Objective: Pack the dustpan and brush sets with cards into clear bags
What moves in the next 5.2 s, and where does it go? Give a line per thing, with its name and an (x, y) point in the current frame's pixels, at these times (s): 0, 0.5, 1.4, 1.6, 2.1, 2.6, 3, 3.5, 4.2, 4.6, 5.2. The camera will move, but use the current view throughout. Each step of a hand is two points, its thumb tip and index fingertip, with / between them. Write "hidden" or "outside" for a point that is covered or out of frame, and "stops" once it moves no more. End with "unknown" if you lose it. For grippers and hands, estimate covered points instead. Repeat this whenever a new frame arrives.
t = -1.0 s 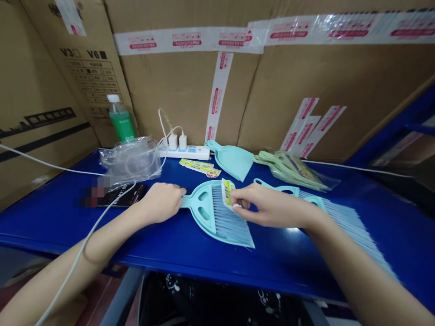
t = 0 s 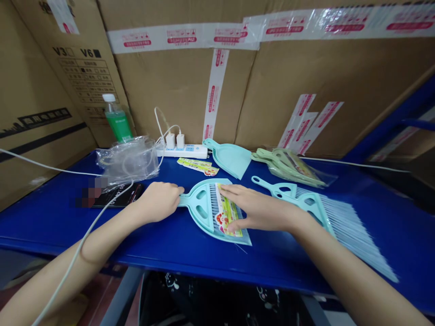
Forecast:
clear plastic bag: (129, 160) (129, 160) (129, 160) (129, 160) (129, 160) (127, 161) (128, 162) (136, 166) (145, 179) stops
left hand: (175, 196)/(177, 199) (175, 196)/(177, 198) (176, 195)/(179, 198) (178, 194)/(180, 198) (151, 179)/(155, 172) (149, 176)/(156, 174) (152, 176)/(157, 180) (164, 192)/(166, 199) (181, 206)/(183, 187) (192, 204)/(199, 182) (191, 203)/(198, 186)
right hand: (223, 232)/(214, 191) (226, 234)/(215, 188) (248, 186)/(241, 174) (250, 187)/(242, 175) (259, 189)/(244, 177) (264, 184)/(247, 179) (263, 183)/(249, 176) (197, 237)/(189, 205) (211, 206)/(210, 189) (229, 189)/(233, 185) (234, 192)/(239, 189)

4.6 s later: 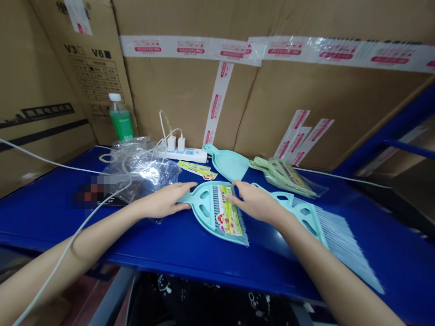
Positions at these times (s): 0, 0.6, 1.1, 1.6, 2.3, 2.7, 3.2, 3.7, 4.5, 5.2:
light blue dustpan and brush set: (214, 209) (211, 211) (210, 208) (210, 198) (217, 192) (222, 195) (217, 201) (220, 199) stops
yellow printed card: (230, 211) (228, 211) (226, 209) (226, 201) (232, 194) (235, 199) (228, 203) stops
clear plastic bag: (147, 178) (147, 178) (147, 178) (147, 178) (147, 178) (159, 187) (174, 209) (172, 211) (184, 209) (181, 208)
left hand: (191, 206)/(198, 185) (189, 205)/(197, 190) (189, 204)/(196, 194) (189, 198)/(195, 188) (161, 187)/(164, 181) (172, 186)/(177, 180) (190, 187)/(193, 178) (152, 181)/(152, 179) (171, 184)/(179, 175) (165, 188)/(171, 174)
right hand: (226, 194)/(231, 190) (232, 197)/(235, 194) (226, 197)/(230, 198) (221, 192)/(218, 183) (229, 187)/(226, 173) (233, 190)/(232, 176) (230, 195)/(232, 183) stops

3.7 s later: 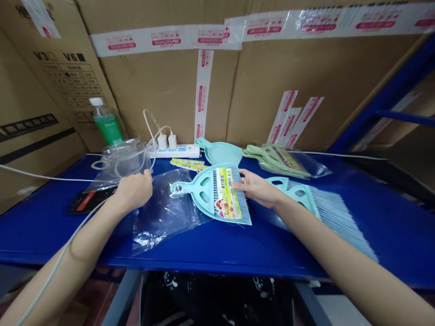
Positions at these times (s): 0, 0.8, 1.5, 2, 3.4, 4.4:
light blue dustpan and brush set: (213, 192) (213, 192) (213, 192) (212, 193) (206, 197) (194, 195)
yellow printed card: (228, 194) (228, 194) (227, 193) (227, 194) (220, 198) (205, 197)
clear plastic bag: (167, 210) (178, 207) (176, 206) (175, 203) (188, 200) (197, 200)
left hand: (144, 183)/(145, 181) (164, 184)/(171, 173) (158, 188)/(164, 174) (153, 185)/(158, 169) (163, 187)/(175, 170) (152, 183)/(163, 180)
right hand: (226, 183)/(225, 172) (225, 186)/(225, 173) (225, 186)/(226, 175) (224, 186)/(227, 175) (221, 182)/(218, 178) (223, 185)/(219, 177)

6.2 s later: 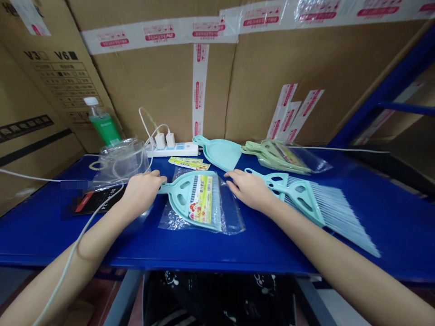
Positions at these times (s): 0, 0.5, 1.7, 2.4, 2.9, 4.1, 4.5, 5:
light blue dustpan and brush set: (192, 197) (193, 198) (193, 202) (197, 200) (204, 197) (208, 188) stops
yellow printed card: (203, 199) (203, 200) (203, 206) (207, 208) (211, 205) (208, 194) stops
clear plastic bag: (203, 202) (203, 203) (204, 211) (210, 214) (212, 211) (210, 200) stops
left hand: (148, 186)/(161, 187) (147, 186)/(162, 187) (149, 186)/(163, 188) (194, 241)/(204, 234) (191, 227)/(199, 238) (178, 195)/(183, 202) (190, 214)/(188, 213) (187, 211)/(186, 216)
right hand: (229, 182)/(223, 178) (235, 181)/(232, 184) (236, 185)/(239, 192) (238, 187)/(227, 188) (243, 186)/(247, 195) (231, 213)/(221, 173) (231, 212)/(221, 173) (232, 212)/(219, 182)

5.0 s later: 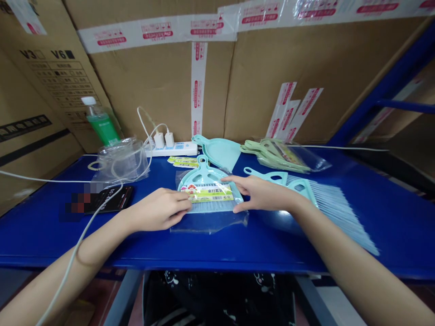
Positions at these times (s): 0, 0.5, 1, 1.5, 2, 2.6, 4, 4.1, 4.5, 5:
clear plastic bag: (209, 200) (208, 201) (208, 201) (208, 194) (208, 193) stops
left hand: (186, 210)/(186, 216) (183, 212)/(185, 218) (185, 244)/(188, 220) (186, 210)/(182, 218) (188, 204)/(184, 209) (186, 199)/(187, 201) (179, 191)/(183, 192) (178, 192)/(182, 192) (176, 191)/(181, 192) (180, 197)/(193, 200)
right hand: (231, 211)/(218, 182) (233, 211)/(236, 211) (247, 228)/(236, 211) (235, 215)/(239, 211) (232, 204)/(240, 208) (228, 200)/(236, 201) (233, 194)/(242, 196) (234, 194)/(243, 196) (237, 196)/(242, 197) (236, 194)/(232, 190)

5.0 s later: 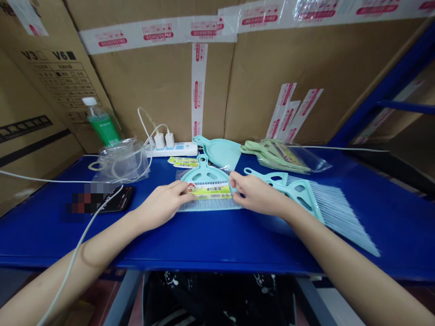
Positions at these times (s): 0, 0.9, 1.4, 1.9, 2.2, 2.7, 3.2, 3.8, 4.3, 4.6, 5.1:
left hand: (180, 198)/(193, 201) (181, 199)/(200, 198) (174, 195)/(186, 198) (174, 195)/(176, 200) (178, 197)/(179, 197) (178, 198)/(179, 200) (197, 210)/(203, 204) (196, 208)/(202, 204) (181, 197)/(177, 205) (177, 196)/(174, 205) (181, 197)/(176, 202)
right hand: (236, 194)/(232, 191) (231, 198)/(206, 201) (238, 198)/(220, 202) (244, 195)/(234, 202) (231, 198)/(236, 200) (233, 204)/(241, 205) (219, 208)/(212, 207) (219, 206)/(209, 209) (230, 203)/(227, 209) (234, 202)/(239, 210) (232, 201)/(240, 204)

